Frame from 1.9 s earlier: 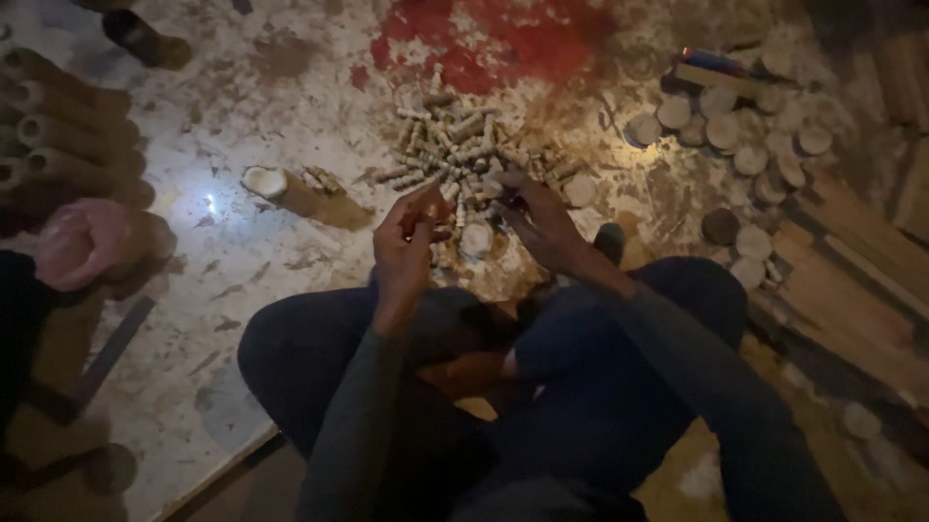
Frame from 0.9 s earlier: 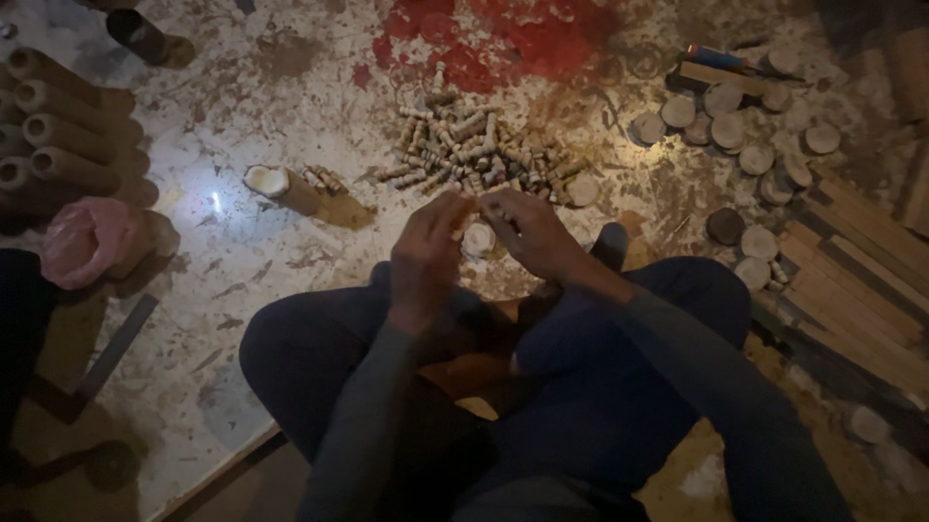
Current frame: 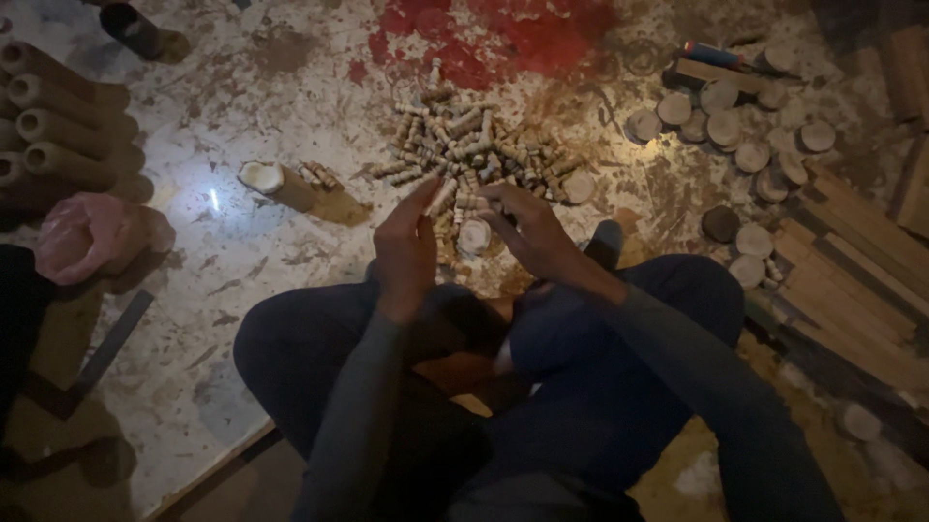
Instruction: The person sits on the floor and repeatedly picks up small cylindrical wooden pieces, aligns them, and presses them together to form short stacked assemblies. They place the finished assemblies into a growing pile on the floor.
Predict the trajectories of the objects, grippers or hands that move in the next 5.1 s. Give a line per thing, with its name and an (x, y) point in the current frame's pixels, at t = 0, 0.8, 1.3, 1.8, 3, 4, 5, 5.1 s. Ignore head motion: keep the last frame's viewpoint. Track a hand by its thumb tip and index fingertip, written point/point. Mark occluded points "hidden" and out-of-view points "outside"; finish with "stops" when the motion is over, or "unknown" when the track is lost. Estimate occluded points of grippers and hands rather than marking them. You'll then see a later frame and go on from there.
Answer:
folded reddish sandpaper: (440, 199) (440, 219) (448, 221) (458, 224) (456, 222) (442, 226) (471, 226) (468, 224)
left hand: (428, 211)/(439, 180) (460, 218)/(457, 197) (461, 218)/(466, 201) (456, 231)/(463, 204) (446, 229)/(460, 204) (465, 216)/(462, 196) (478, 237)/(476, 208) (476, 232)/(473, 207)
right hand: (481, 217)/(477, 194) (482, 217)/(476, 215) (488, 222)/(475, 204) (488, 225)/(482, 205) (487, 218)/(480, 215) (488, 213)/(482, 197) (487, 218)/(493, 213) (486, 219)/(490, 210)

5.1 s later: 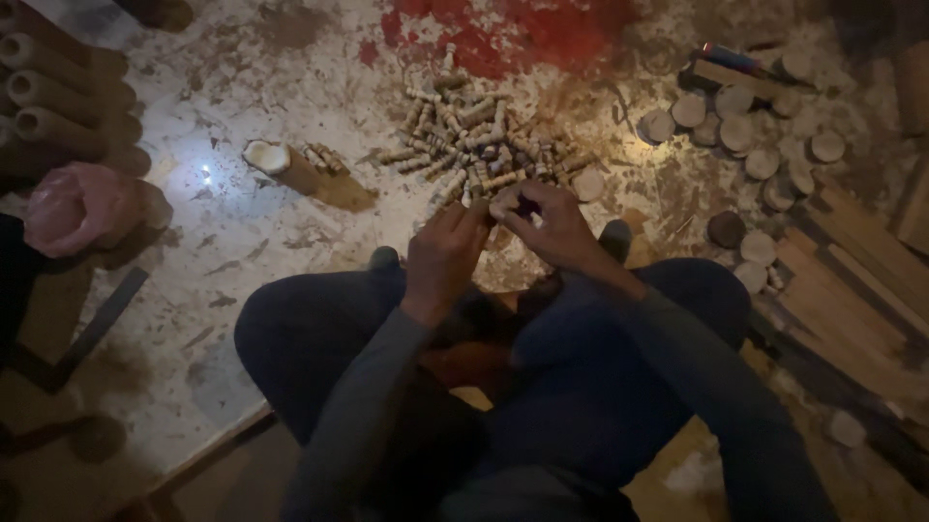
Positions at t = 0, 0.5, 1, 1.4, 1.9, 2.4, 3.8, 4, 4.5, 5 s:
small turned wooden pieces: (505, 203) (503, 217) (499, 219) (505, 220) (495, 222) (493, 222) (503, 193) (516, 181) (497, 206) (494, 205)
left hand: (484, 226)/(483, 201) (484, 234)/(484, 215) (483, 232)/(481, 213) (485, 230)/(484, 212) (488, 230)/(489, 214) (485, 233)/(481, 224) (484, 219)/(479, 207) (461, 208)/(462, 195) (483, 214)/(480, 187) (475, 211)/(475, 191)
right hand: (495, 213)/(499, 204) (498, 225)/(497, 212) (497, 227)/(491, 213) (499, 228)/(496, 215) (496, 233)/(491, 220) (501, 233)/(490, 220) (514, 190)/(523, 184) (519, 183)/(526, 173) (497, 218)/(493, 196) (495, 218)/(492, 200)

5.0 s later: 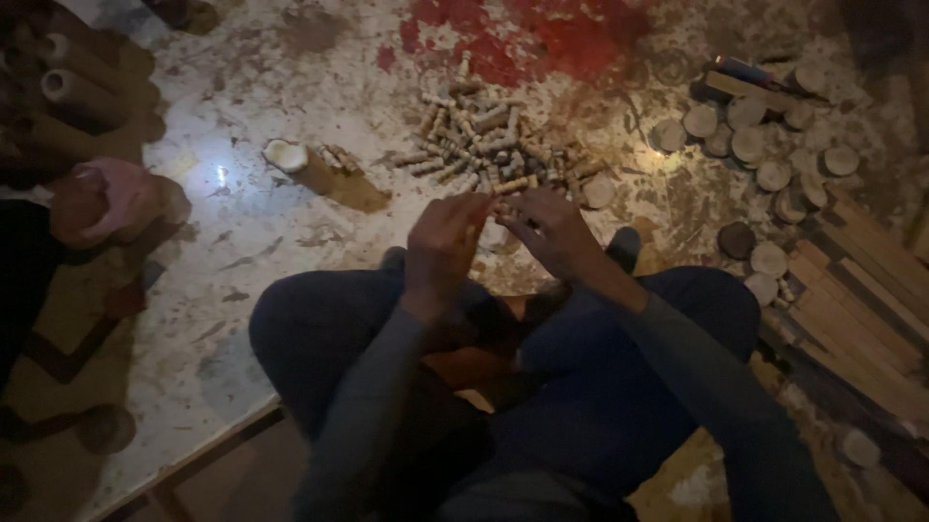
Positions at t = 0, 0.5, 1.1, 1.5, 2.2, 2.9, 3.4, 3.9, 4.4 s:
folded reddish sandpaper: (480, 212) (490, 214) (484, 222) (468, 230) (473, 219) (488, 208) (482, 212) (400, 203) (299, 191)
small turned wooden pieces: (504, 209) (511, 209) (522, 212) (503, 207) (504, 210) (515, 210) (508, 206) (537, 184) hidden
left hand: (485, 213)/(486, 193) (490, 220)/(494, 194) (494, 220)/(496, 201) (484, 224)/(487, 214) (483, 213)/(474, 193) (471, 230)/(496, 190) (478, 229)/(490, 195) (511, 250)/(523, 231) (288, 186)/(290, 173)
right hand: (504, 222)/(502, 204) (512, 219)/(512, 204) (519, 219)/(511, 214) (517, 221)/(516, 200) (501, 221)/(501, 199) (503, 220)/(508, 201) (509, 211)/(506, 204) (535, 176)/(533, 202) (403, 189)/(405, 188)

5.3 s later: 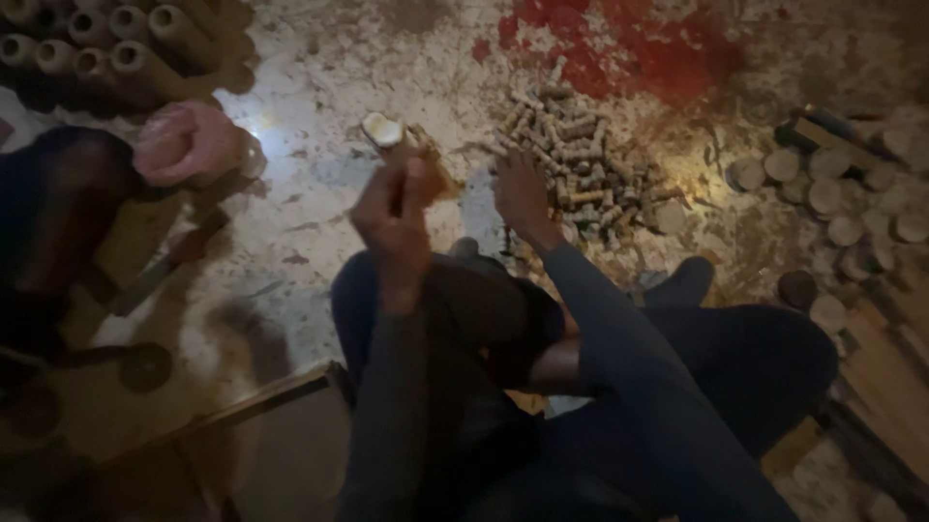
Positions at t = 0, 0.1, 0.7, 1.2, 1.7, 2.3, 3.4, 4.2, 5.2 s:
folded reddish sandpaper: (424, 184) (445, 183) (486, 178) (541, 205) (558, 214) (561, 224) (577, 229) (547, 230) (563, 225)
small turned wooden pieces: (508, 157) (511, 154) (599, 191) (597, 214) (595, 222) (595, 222) (586, 227) (585, 230) (578, 225)
left hand: (416, 166)/(420, 154) (444, 165)/(445, 154) (482, 171)/(484, 145) (549, 194)/(558, 178) (571, 222)/(578, 196) (569, 221)/(579, 201) (566, 232)/(587, 213) (557, 236)/(560, 215) (560, 231)/(578, 203)
right hand: (492, 173)/(496, 153) (495, 161)/(498, 152) (585, 208)/(594, 189) (580, 221)/(590, 198) (578, 226)/(583, 206) (578, 221)/(572, 212) (583, 224)/(564, 222) (579, 239)/(577, 224) (574, 221)/(557, 221)

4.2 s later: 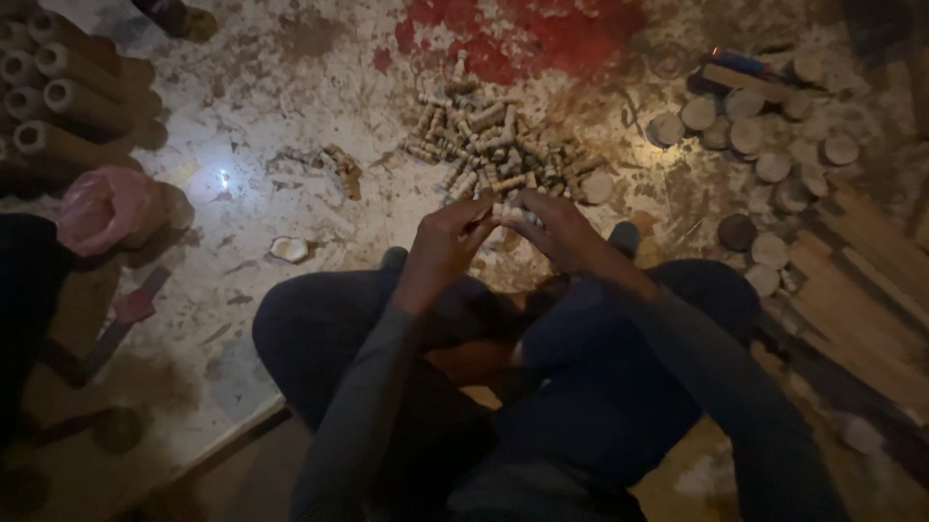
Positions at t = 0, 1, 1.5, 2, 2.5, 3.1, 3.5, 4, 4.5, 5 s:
folded reddish sandpaper: (479, 222) (484, 215) (480, 212) (468, 222) (477, 217) (464, 216) (478, 220) (484, 222) (471, 217) (461, 212)
small turned wooden pieces: (515, 215) (508, 211) (505, 207) (510, 205) (505, 212) (492, 209) (503, 213) (506, 216) (495, 210) (516, 198)
left hand: (490, 226)/(489, 205) (485, 221)/(492, 191) (489, 213)/(485, 185) (458, 222)/(476, 195) (494, 224)/(486, 193) (485, 209)/(477, 190) (490, 217)/(484, 194) (493, 223)/(493, 199) (483, 211)/(483, 197) (465, 207)/(469, 183)
right hand: (510, 224)/(507, 210) (501, 209)/(489, 211) (502, 221)/(503, 194) (510, 212)/(496, 198) (497, 228)/(490, 209) (501, 222)/(499, 197) (500, 219)/(492, 226) (502, 225)/(490, 216) (502, 220)/(512, 212) (513, 199)/(505, 196)

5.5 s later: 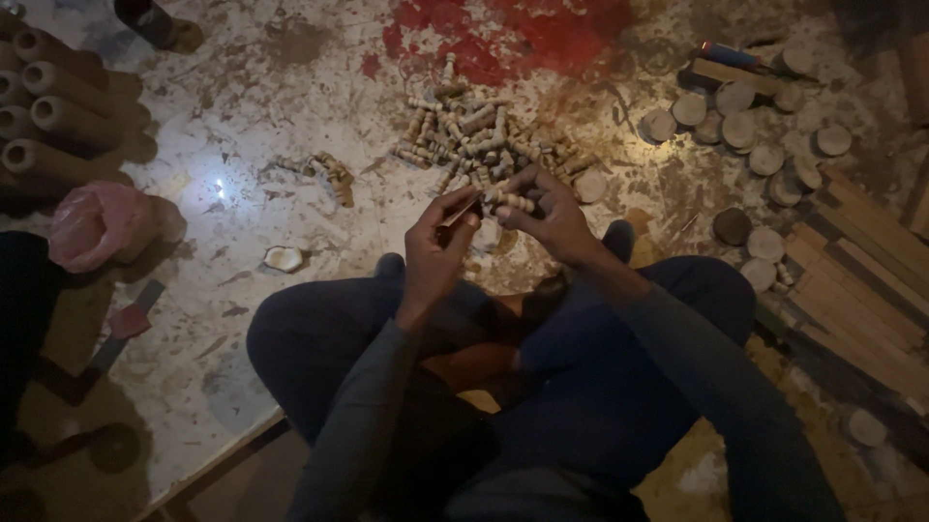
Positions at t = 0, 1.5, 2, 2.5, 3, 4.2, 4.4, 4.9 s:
folded reddish sandpaper: (459, 215) (472, 225) (491, 221) (476, 216) (470, 221) stops
small turned wooden pieces: (507, 200) (493, 209) (509, 216) (498, 209) (493, 213) (482, 212) (492, 213) (490, 208)
left hand: (474, 215)/(472, 188) (482, 219)/(481, 194) (477, 237)/(495, 199) (480, 216)/(483, 192) (482, 218)/(487, 196) (467, 211)/(469, 196) (471, 225)/(473, 200) (471, 218)/(473, 195)
right hand: (501, 212)/(509, 192) (501, 223)/(504, 213) (507, 216)/(491, 211) (498, 221)/(497, 210) (498, 226)/(509, 219) (494, 226)/(495, 206) stops

